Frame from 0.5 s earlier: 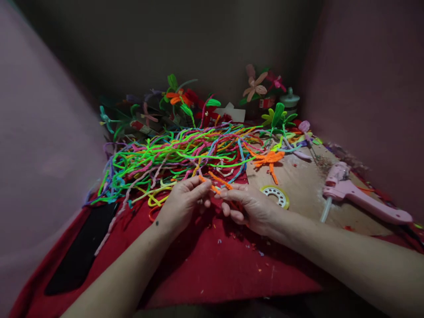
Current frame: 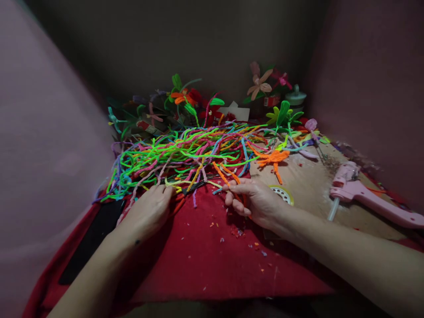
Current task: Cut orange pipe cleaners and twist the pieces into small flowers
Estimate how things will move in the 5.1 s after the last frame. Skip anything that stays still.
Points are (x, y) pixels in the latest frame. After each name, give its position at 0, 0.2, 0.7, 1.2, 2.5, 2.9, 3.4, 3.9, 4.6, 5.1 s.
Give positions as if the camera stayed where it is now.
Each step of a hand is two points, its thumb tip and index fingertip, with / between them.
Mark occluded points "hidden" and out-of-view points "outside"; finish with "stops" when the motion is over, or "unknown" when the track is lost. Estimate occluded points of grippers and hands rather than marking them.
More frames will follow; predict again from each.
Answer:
orange pipe cleaner: (224, 178) (221, 180) (223, 181) (225, 183) (230, 184) (231, 183) (230, 183) (230, 184) (231, 182) (232, 181)
red-handled scissors with black blades: (184, 197) (185, 197) (181, 203) (188, 199) (190, 200) (190, 200) (187, 200) (188, 200) (188, 202) (190, 203)
left hand: (170, 201)/(175, 200) (173, 201)/(176, 202) (175, 211)/(171, 214) (171, 201)/(173, 203) (169, 202)/(173, 206) (168, 204)/(171, 208) (167, 204)/(171, 206) (167, 203)/(170, 206) (168, 210)/(172, 214) (170, 212)/(172, 216)
right hand: (229, 189)/(227, 191) (227, 191)/(227, 194) (228, 189)/(230, 192) (226, 194)/(230, 197) (224, 201)/(230, 202) (225, 197)/(230, 200) (225, 198)/(227, 199) (226, 200)/(229, 204) (224, 197)/(230, 202) (225, 196)/(232, 201)

